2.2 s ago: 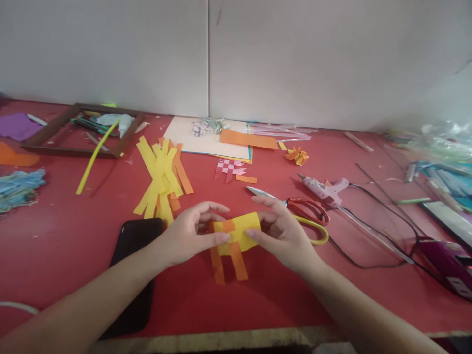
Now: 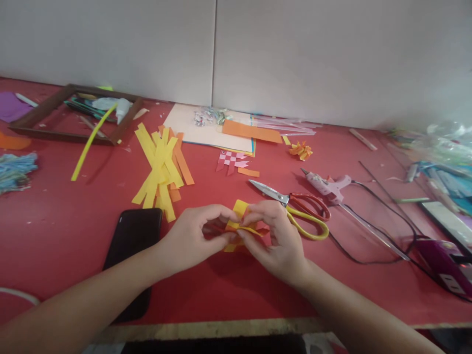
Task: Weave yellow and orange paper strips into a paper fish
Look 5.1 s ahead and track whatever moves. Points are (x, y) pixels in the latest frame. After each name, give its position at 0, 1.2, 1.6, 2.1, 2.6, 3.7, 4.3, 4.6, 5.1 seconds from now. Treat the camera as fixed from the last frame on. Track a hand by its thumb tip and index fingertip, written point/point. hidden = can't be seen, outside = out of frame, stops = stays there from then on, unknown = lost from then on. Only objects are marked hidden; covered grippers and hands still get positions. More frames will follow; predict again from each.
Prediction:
woven yellow and orange paper fish: (237, 230) (234, 238) (237, 232) (236, 227) (236, 216) (236, 216) (233, 214) stops
scissors with red and yellow handles: (288, 202) (288, 202) (288, 202) (288, 202) (288, 202) (288, 202) (288, 202) (288, 202) (303, 208)
left hand: (236, 236)/(238, 222) (232, 223)/(225, 200) (234, 226)/(236, 224) (234, 232)/(238, 218) (230, 222)/(234, 209) (231, 224)/(233, 208) (227, 214)/(227, 199) stops
right hand: (245, 228)/(248, 211) (245, 230)/(247, 219) (248, 230)/(251, 220) (246, 230)/(254, 216) (247, 228)/(257, 206) (250, 225)/(252, 214) (310, 211)/(305, 203) (318, 222)/(309, 208) (308, 218)/(310, 212)

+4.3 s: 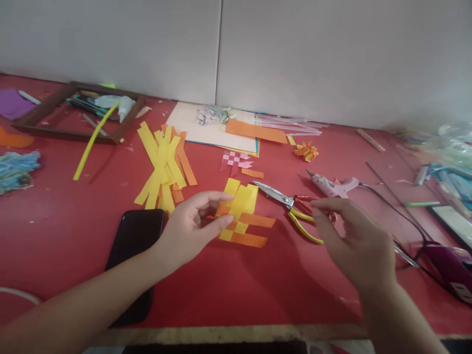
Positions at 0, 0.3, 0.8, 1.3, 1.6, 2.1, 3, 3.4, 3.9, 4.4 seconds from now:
woven yellow and orange paper fish: (237, 216) (238, 215) (236, 214) (237, 215) (237, 218) (239, 219) (238, 211) (234, 223) (225, 218) (227, 228)
scissors with red and yellow handles: (291, 204) (291, 204) (309, 213) (294, 234) (293, 235) (293, 236) (294, 236) (307, 221) (324, 216) (313, 221)
short yellow paper offcut: hidden hidden hidden hidden hidden hidden (232, 236) (264, 195) (298, 165) (298, 165)
left hand: (231, 217)/(230, 201) (231, 219)/(231, 203) (231, 217)/(231, 202) (233, 221)/(234, 203) (233, 224)/(235, 202) (232, 224)/(233, 204) (232, 223)/(235, 207) (229, 218)/(229, 199) (223, 204)/(221, 183) (232, 218)/(232, 201)
right hand: (317, 214)/(312, 207) (324, 226)/(315, 211) (314, 222)/(316, 216) (284, 247)/(303, 223) (288, 251)/(303, 225) (293, 244)/(303, 225) (294, 242)/(306, 227) (300, 227)/(325, 227) (324, 221)/(340, 220) (322, 227)/(318, 229)

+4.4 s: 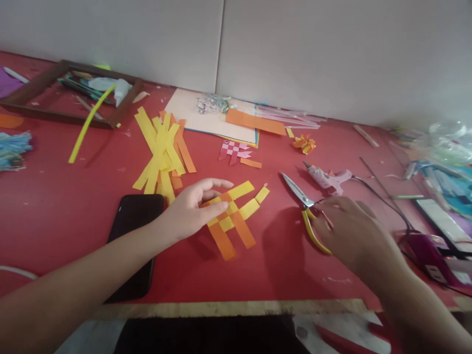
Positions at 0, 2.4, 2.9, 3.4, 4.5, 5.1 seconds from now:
woven yellow and orange paper fish: (226, 213) (221, 206) (216, 208) (219, 211) (228, 226) (226, 225)
scissors with red and yellow handles: (308, 206) hidden (306, 207) (306, 202) (280, 185) (280, 185)
left hand: (231, 203)/(231, 189) (223, 193)/(220, 180) (225, 196)/(218, 190) (230, 207)/(222, 184) (239, 230)/(239, 197) (237, 210)/(232, 211)

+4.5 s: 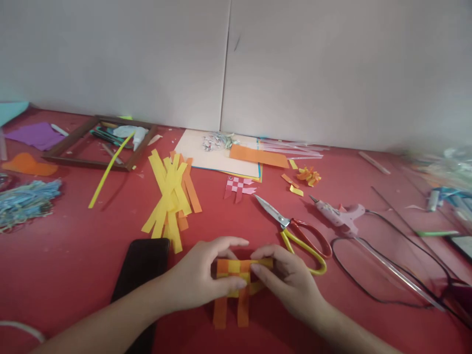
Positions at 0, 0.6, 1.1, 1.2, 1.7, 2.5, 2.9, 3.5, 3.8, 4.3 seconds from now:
woven yellow and orange paper fish: (233, 276) (232, 276) (227, 281) (228, 284) (227, 266) (229, 258) (230, 255) (237, 259) stops
scissors with red and yellow handles: (286, 225) (286, 225) (287, 223) (287, 223) (287, 229) (272, 254) (268, 259) stops
left hand: (245, 284)/(245, 241) (242, 259)/(238, 258) (238, 253)/(233, 250) (239, 252)/(235, 249) (231, 238)/(226, 231) (230, 231)/(225, 232) (228, 230)/(225, 230) (228, 233)/(226, 233) stops
right hand: (252, 261)/(250, 257) (259, 253)/(255, 249) (307, 243)/(307, 242) (307, 247)/(308, 245) (286, 242)/(301, 241) (266, 268)/(288, 272) (265, 275)/(285, 277) (262, 280)/(280, 276) (263, 276)/(281, 275) (261, 277)/(279, 270)

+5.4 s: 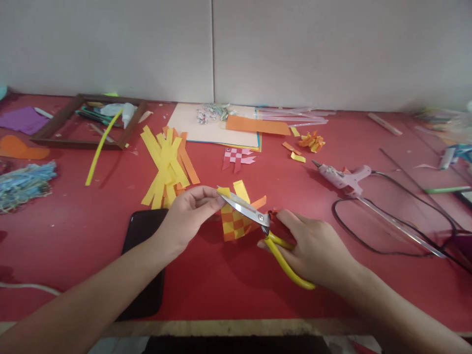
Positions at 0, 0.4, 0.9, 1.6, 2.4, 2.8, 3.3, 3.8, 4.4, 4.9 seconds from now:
woven yellow and orange paper fish: (236, 221) (236, 221) (236, 222) (222, 221) (232, 215) (235, 215) (235, 217) (237, 218) stops
scissors with red and yellow handles: (266, 222) (266, 223) (267, 223) (280, 206) (269, 220) (266, 221) (266, 223) stops
left hand: (225, 197)/(222, 199) (226, 197)/(222, 199) (226, 198)/(222, 199) (219, 191)/(214, 193) (226, 197)/(219, 200) (227, 198)/(226, 198) (226, 195)/(227, 197) (229, 201)/(231, 199) (229, 202)/(231, 201) (230, 203)/(229, 203)
right hand: (264, 235)/(282, 232) (264, 234)/(283, 234) (265, 233)/(283, 234) (272, 220)/(294, 223) (262, 235)/(284, 235) (260, 237)/(282, 235) (260, 238)/(280, 234) (257, 239)/(277, 235) (261, 238)/(279, 238) (259, 239)/(280, 239)

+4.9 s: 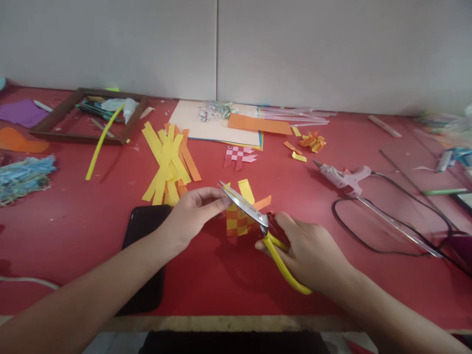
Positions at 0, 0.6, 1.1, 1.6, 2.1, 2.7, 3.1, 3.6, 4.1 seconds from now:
woven yellow and orange paper fish: (239, 218) (236, 217) (222, 209) (221, 210) (221, 211) (222, 208) (224, 210) (224, 212) (224, 214)
scissors with red and yellow handles: (265, 223) (267, 219) (278, 208) (272, 216) (271, 218) (270, 216) (265, 219) stops
left hand: (232, 200)/(231, 200) (230, 197)/(224, 200) (226, 189)/(215, 185) (226, 193)/(219, 192) (224, 189)/(218, 194) (224, 192)/(218, 187) (230, 196)/(219, 190) (230, 199)/(220, 193) (230, 196)/(221, 193)
right hand: (260, 236)/(280, 237) (259, 231)/(283, 234) (265, 223)/(291, 225) (259, 237)/(282, 227) (258, 238)/(280, 229) (259, 235)/(277, 223) (259, 235)/(275, 227) (257, 236)/(278, 232) (257, 234)/(280, 235)

